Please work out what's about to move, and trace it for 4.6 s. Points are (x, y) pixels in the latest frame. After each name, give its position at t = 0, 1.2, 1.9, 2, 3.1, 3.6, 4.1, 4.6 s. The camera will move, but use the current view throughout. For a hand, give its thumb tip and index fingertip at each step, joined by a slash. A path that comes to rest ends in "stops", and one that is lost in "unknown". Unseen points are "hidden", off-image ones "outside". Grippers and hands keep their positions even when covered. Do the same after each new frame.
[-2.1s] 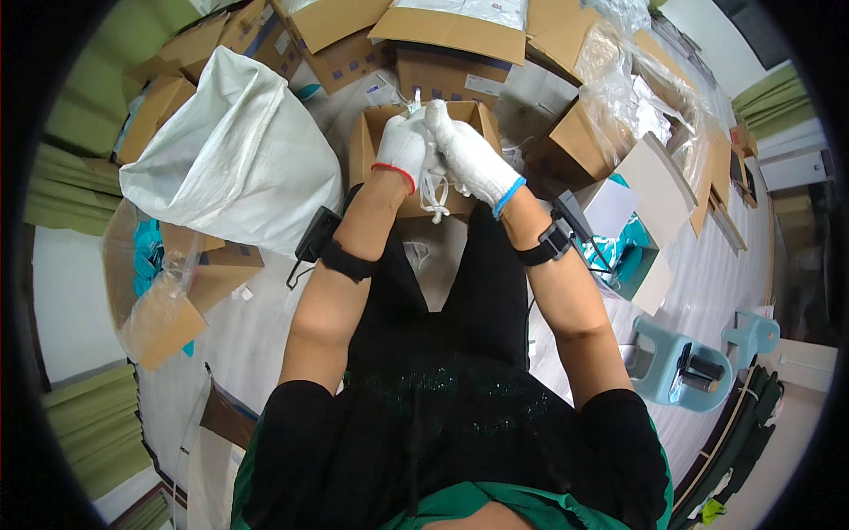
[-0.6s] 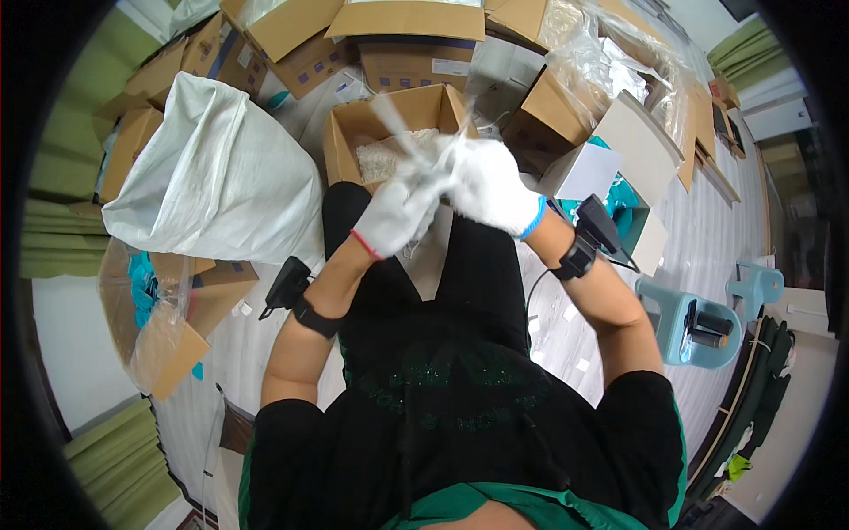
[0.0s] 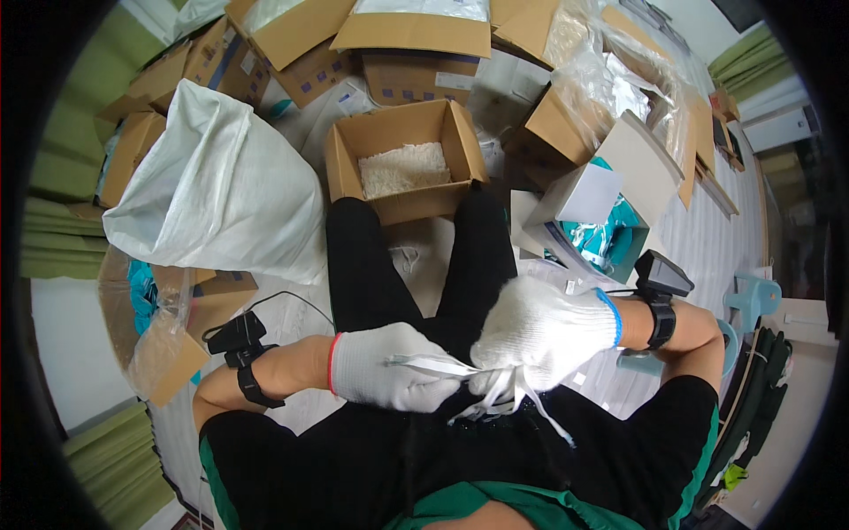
bundle of white elastic straps: (494, 386) (490, 192) (513, 346) (521, 348) hidden hidden hidden hidden
left hand: (434, 398)/(431, 389) (497, 254)/(499, 257) (435, 344)/(425, 344) (422, 331)/(412, 332) (381, 156)/(382, 156) (416, 169)/(402, 161) (443, 191)/(441, 182) (492, 204)/(490, 196)
right hand: (513, 384)/(494, 367) (495, 220)/(501, 220) (549, 351)/(539, 331) (556, 343)/(544, 322) (465, 156)/(461, 151) (623, 221)/(621, 224) (587, 234)/(591, 242) (650, 243)/(650, 242)

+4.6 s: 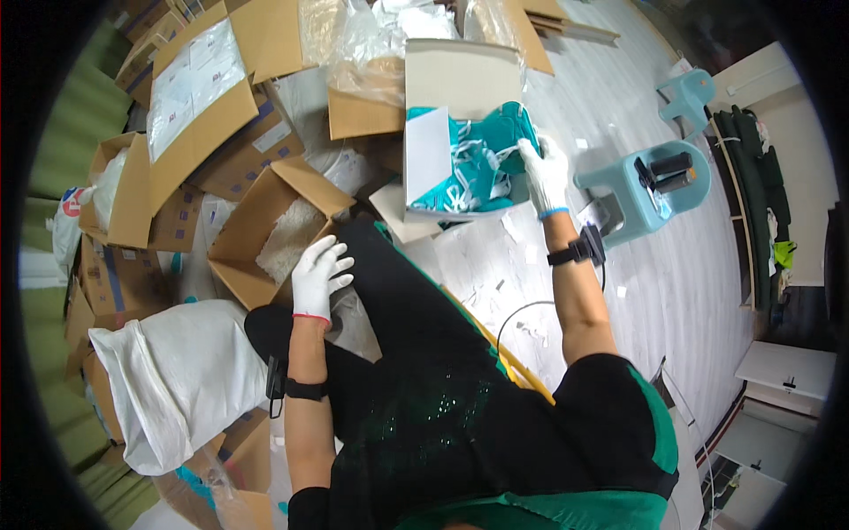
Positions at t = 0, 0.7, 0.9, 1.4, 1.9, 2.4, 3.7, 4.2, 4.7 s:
teal face mask: (511, 130) (455, 98) (440, 88) (450, 103) (420, 85) (455, 90) (414, 101) (410, 128) (364, 149)
teal face mask: hidden (496, 142) (494, 139) (524, 113) (499, 122) (479, 140) (451, 96) (420, 120) (370, 144)
left hand: (333, 248)/(333, 237) (427, 108)/(423, 106) (406, 94)/(403, 97) (415, 115)/(407, 92) (400, 115)/(404, 112) (422, 115)/(427, 108) (415, 105)/(413, 100) (435, 124)/(437, 118) (390, 180)/(374, 203)
right hand: (521, 142)/(524, 140) (514, 159)/(519, 136) (514, 158)/(518, 147) (541, 133)/(541, 121) (527, 131)/(521, 128) (512, 118)/(504, 123) (449, 135)/(453, 151) (470, 95)/(481, 107) (425, 66)/(414, 70)

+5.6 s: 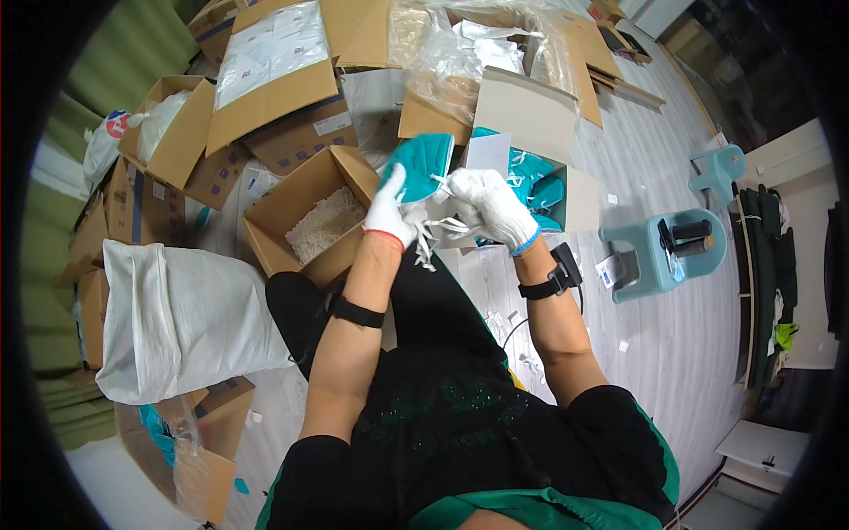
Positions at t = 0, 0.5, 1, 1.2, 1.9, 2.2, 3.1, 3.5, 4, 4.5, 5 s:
teal face mask: (418, 164) (397, 156) (436, 223) (389, 231) (344, 208) (319, 196) (317, 265) (87, 318) hidden hidden hidden
teal face mask: (424, 159) (406, 152) (442, 221) (395, 227) (348, 203) (324, 191) (319, 262) (87, 310) hidden hidden hidden
bundle of white elastic straps: hidden hidden hidden hidden (400, 228) (363, 255) (368, 138) (361, 187) (307, 201) (334, 207) (344, 223)
left hand: (399, 159)/(420, 160) (373, 131)/(380, 134) (408, 198)/(411, 200) (365, 193)/(388, 195) (309, 181)/(318, 188) (279, 177)/(287, 184) (287, 256)/(297, 258) (81, 344)/(79, 348) (288, 251)/(273, 215) (322, 220)/(343, 214) (348, 241)/(366, 249)
right hand: (451, 184)/(455, 200) (458, 146)/(456, 178) (446, 111)/(450, 116) (482, 90)/(471, 98) (360, 194)/(363, 184) (359, 201)/(338, 225) (374, 124)/(363, 133) (355, 147)/(348, 158) (299, 129)/(287, 153) (335, 123)/(319, 148) (321, 153)/(323, 179)

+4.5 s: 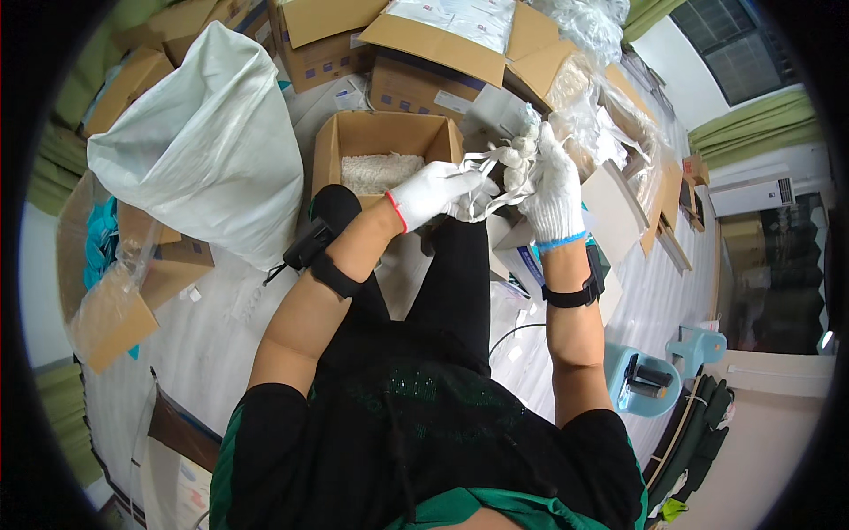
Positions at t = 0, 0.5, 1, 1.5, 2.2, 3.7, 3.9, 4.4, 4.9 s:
bundle of white elastic straps: (497, 175) (498, 193) (482, 320) (550, 213) (517, 218) (520, 253) (490, 276) (516, 297) hidden
left hand: (478, 176)/(490, 184) (483, 207)/(487, 223) (451, 362)/(439, 351) (403, 187)/(423, 184) (501, 205)/(501, 206) (506, 276)/(486, 301) (484, 300)/(464, 316) (428, 277)/(410, 281) (363, 132)/(358, 140)
right hand: (551, 125)/(532, 130) (534, 135)/(516, 151) (487, 352)/(499, 354) (578, 171)/(566, 194) (526, 184)/(520, 203) (521, 228)/(516, 240) (488, 288)/(489, 291) (522, 307)/(521, 303) (443, 153)/(447, 156)

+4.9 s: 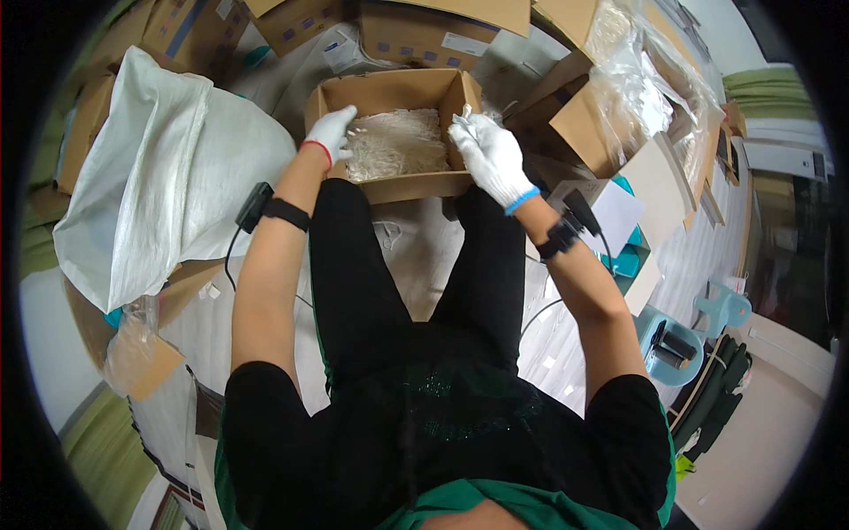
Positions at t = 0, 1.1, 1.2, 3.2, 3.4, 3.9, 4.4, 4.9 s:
stack of teal face masks: hidden hidden hidden (614, 225) (626, 254) (608, 244) (593, 226) (568, 219)
bundle of white elastic straps: hidden hidden hidden hidden hidden (570, 294) (563, 301) (594, 219)
left hand: (353, 108)/(351, 114) (352, 152)/(334, 119) (352, 152)/(333, 119) (603, 229)/(594, 219) (610, 243)/(600, 233) (601, 244)/(601, 231) (583, 220)/(579, 213) (577, 246)/(583, 233)
right hand: (457, 135)/(462, 135) (522, 194)/(524, 180) (548, 205)/(548, 193) (660, 310)/(662, 304) (626, 312)/(634, 306) (634, 286)/(656, 264) (608, 262)/(584, 274) (608, 193)/(613, 200)

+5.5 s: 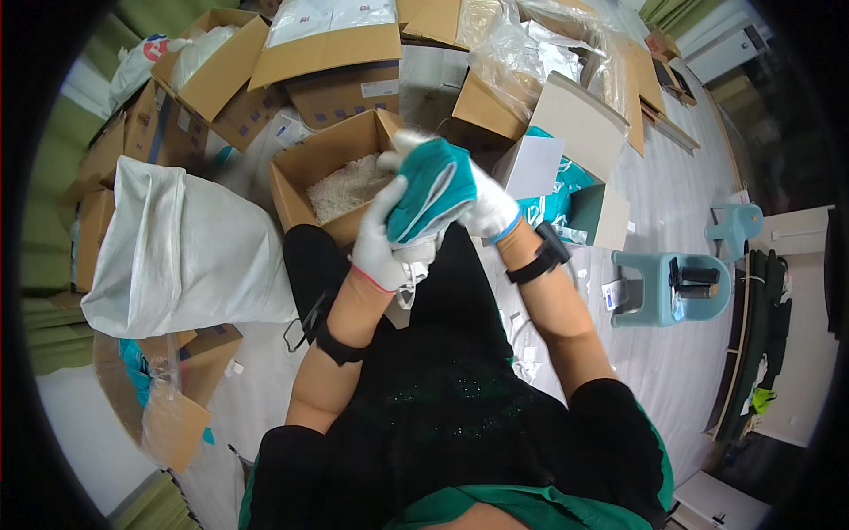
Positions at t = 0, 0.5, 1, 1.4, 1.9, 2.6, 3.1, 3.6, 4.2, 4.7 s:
stack of teal face masks: (431, 189) (369, 177) (368, 172) (387, 270) (116, 255) hidden hidden hidden hidden hidden
bundle of white elastic straps: (411, 274) (414, 210) (414, 152) (459, 135) (412, 160) (396, 184) (405, 270) (442, 359) (482, 218) (452, 229)
left hand: (392, 184)/(425, 176) (341, 147)/(351, 152) (392, 151)/(391, 170) (358, 229)/(354, 243) (88, 262)/(70, 278) (378, 181)/(391, 178) (406, 296)/(403, 299) (364, 399)/(355, 397) (443, 190)/(473, 218) (470, 254)/(474, 265)
right hand: (444, 159)/(418, 143) (399, 169)/(392, 175) (416, 129)/(411, 140) (478, 98)/(465, 108) (436, 98)/(427, 121) (414, 114)/(401, 137) (400, 280)/(421, 273) (475, 341)/(484, 341) (490, 99)/(514, 138) (449, 232)/(465, 228)

